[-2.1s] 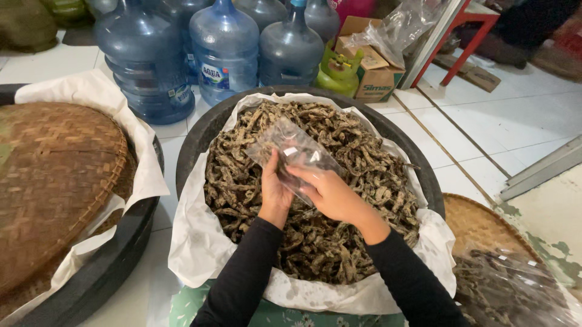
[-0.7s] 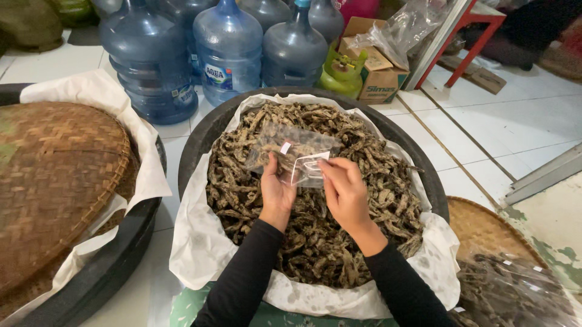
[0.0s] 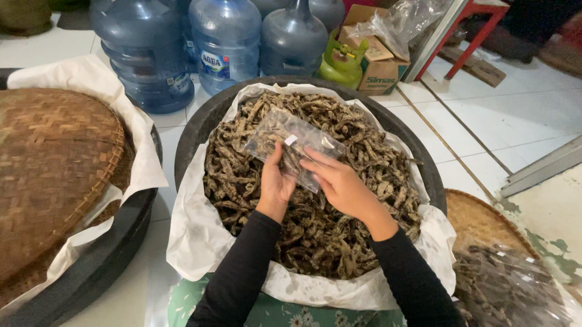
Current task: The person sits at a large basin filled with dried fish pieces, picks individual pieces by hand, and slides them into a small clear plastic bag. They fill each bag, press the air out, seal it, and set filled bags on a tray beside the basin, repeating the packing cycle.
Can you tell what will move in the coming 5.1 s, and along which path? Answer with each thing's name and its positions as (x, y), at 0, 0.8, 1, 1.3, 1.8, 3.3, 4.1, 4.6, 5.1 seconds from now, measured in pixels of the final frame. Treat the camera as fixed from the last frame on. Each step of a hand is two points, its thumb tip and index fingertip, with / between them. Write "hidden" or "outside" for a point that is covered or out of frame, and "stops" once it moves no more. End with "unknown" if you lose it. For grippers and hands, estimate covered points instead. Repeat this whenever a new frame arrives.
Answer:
small clear plastic bag with white label: (294, 150) (290, 150) (292, 150) (307, 156) (303, 151) (288, 147) (303, 149) (305, 150) (309, 152)
curved pale dried fish piece: hidden (352, 174) (354, 169) (339, 154) (321, 156) hidden hidden hidden hidden
thick dried fish piece: hidden hidden hidden hidden hidden (354, 153) (331, 147) hidden hidden
long dried fish piece: hidden hidden hidden hidden hidden hidden hidden (340, 144) (353, 149)
left hand: (274, 143)/(284, 140) (267, 147)/(278, 139) (269, 148)/(281, 140) (288, 152)/(302, 146) (290, 150)/(302, 147) (252, 149)/(269, 134) (273, 148)/(291, 137) (280, 150)/(297, 137) (282, 144)/(302, 135)
right hand: (317, 176)/(306, 161) (375, 196)/(379, 189) (367, 199)/(367, 192) (348, 179)/(348, 173) (327, 163)/(322, 150) (358, 162)/(371, 152) (347, 163)/(342, 156) (355, 157)/(354, 152) (360, 155)/(370, 148)

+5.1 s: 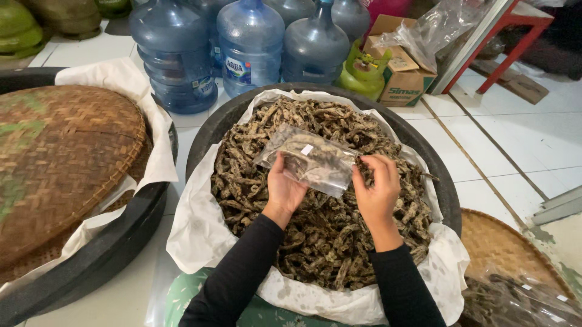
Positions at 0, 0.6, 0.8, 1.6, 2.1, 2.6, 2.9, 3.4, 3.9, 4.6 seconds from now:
small clear plastic bag with white label: (307, 160) (315, 161) (314, 158) (308, 156) (304, 156) (302, 159) (307, 162) (296, 156) (291, 152) (300, 156)
long dried fish piece: (347, 160) (346, 166) (342, 160) (347, 163) (345, 162) (340, 164) (332, 165) hidden hidden hidden
left hand: (281, 150)/(302, 143) (290, 147)/(302, 144) (285, 145)/(304, 138) (280, 148)/(299, 140) (282, 152)/(301, 143) (278, 153)/(295, 144) (287, 156)/(306, 150) (272, 154)/(291, 142) (263, 152)/(283, 138) (272, 155)/(294, 143)
right hand: (355, 167)/(365, 160) (348, 169)/(355, 162) (344, 165)/(350, 161) (351, 170)/(351, 155) (346, 175)/(348, 167) (352, 176)/(360, 175) (349, 174)/(352, 165) (343, 177)/(346, 164) (355, 183)/(355, 170) (349, 174)/(348, 163)

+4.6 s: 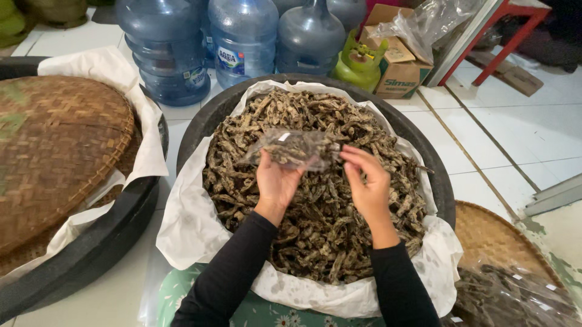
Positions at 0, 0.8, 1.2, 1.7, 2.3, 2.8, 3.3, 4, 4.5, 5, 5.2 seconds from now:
small clear plastic bag with white label: (291, 149) (279, 145) (283, 145) (282, 149) (275, 150) (274, 145) (275, 148) (267, 136) (245, 130) stops
brown dried fish piece: hidden hidden (374, 153) (335, 136) (316, 147) (282, 149) hidden hidden hidden hidden hidden
left hand: (262, 148)/(285, 135) (248, 145)/(273, 132) (246, 149)/(277, 134) (248, 155)/(280, 138) (245, 152)/(279, 135) (240, 152)/(275, 135) (245, 147)/(277, 133) (234, 135)/(264, 120) (237, 127)/(254, 109) (238, 124)/(251, 102) (245, 126)/(258, 106)
right hand: (342, 167)/(340, 156) (325, 202)/(314, 189) (353, 158)/(365, 148) (315, 135)/(327, 130) (308, 158)/(312, 146) (306, 168)/(302, 155) (291, 172)/(286, 162) (311, 141)/(315, 135) (256, 128)/(275, 120) (256, 129)/(282, 120) (258, 130)/(282, 120)

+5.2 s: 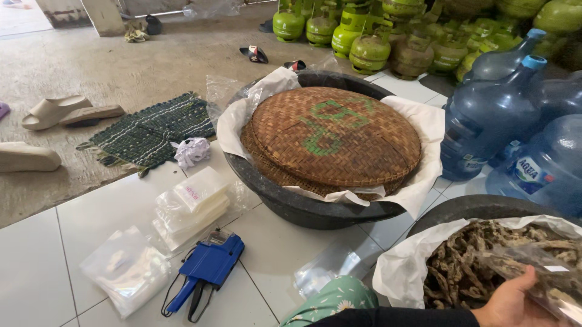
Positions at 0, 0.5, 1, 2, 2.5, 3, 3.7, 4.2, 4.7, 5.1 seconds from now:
small clear plastic bag with white label: (540, 275) (518, 249) (527, 268) (556, 301) outside hidden hidden outside stops
left hand: (536, 267)/outside (502, 233)/(531, 236) (499, 250)/(524, 253) (536, 284)/(555, 292) outside outside (381, 267)/(382, 254) (359, 272)/(354, 256) (313, 279)/(310, 271) (304, 269)/(294, 267)
right hand: (524, 273)/(573, 294) outside/(563, 308) outside outside outside unknown

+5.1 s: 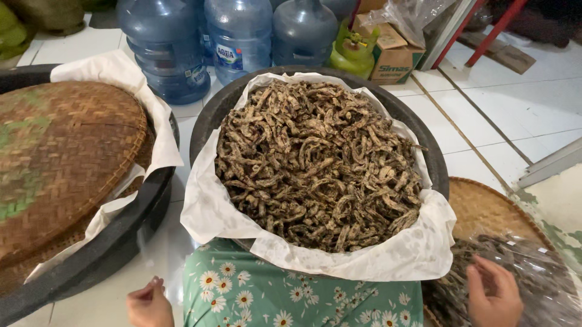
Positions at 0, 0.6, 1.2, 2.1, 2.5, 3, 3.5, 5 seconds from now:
small clear plastic bag with white label: (166, 250) (335, 131) (344, 140) (336, 107) (359, 115) (333, 142) (243, 119) (280, 124)
left hand: (155, 275)/(146, 284) (341, 161)/(334, 151) (317, 126)/(317, 136) (333, 145)/(340, 117) (341, 145)/(324, 111) (335, 137)/(312, 106) (200, 121)/(201, 115) (243, 119)/(257, 116)
right hand: (471, 269)/(478, 261) (405, 125)/(400, 109) (378, 118)/(391, 103) (338, 131)/(345, 104) (349, 125)/(364, 99) (315, 143)/(322, 112) (296, 150)/(271, 138) (318, 120)/(314, 109)

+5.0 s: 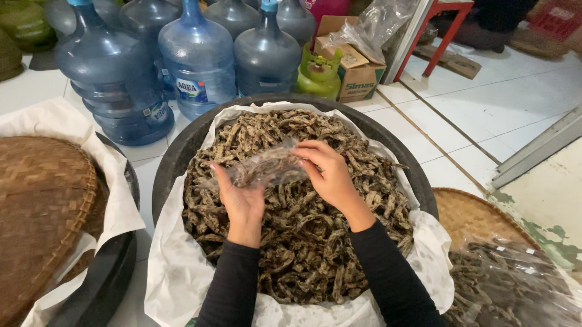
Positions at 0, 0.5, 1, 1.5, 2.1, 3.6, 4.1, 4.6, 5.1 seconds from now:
small clear plastic bag with white label: (257, 169) (257, 169) (244, 162) (205, 159) (233, 156) (280, 161) (276, 172) (273, 172) (273, 176)
small bunch of dried fish pieces: hidden hidden hidden hidden (287, 133) (301, 134) (296, 173) hidden hidden
left hand: (213, 169)/(229, 159) (213, 168)/(232, 158) (188, 175)/(203, 159) (152, 184)/(164, 174) (175, 174)/(196, 148) (230, 176)/(266, 157) (239, 169)/(273, 157) (228, 177)/(241, 157) (223, 177)/(236, 158)
right hand: (300, 162)/(294, 150) (301, 162)/(298, 156) (314, 148)/(315, 136) (245, 152)/(255, 114) (287, 149)/(280, 131) (302, 146)/(288, 118) (319, 176)/(290, 163) (318, 212)/(299, 195) (332, 220)/(331, 217)

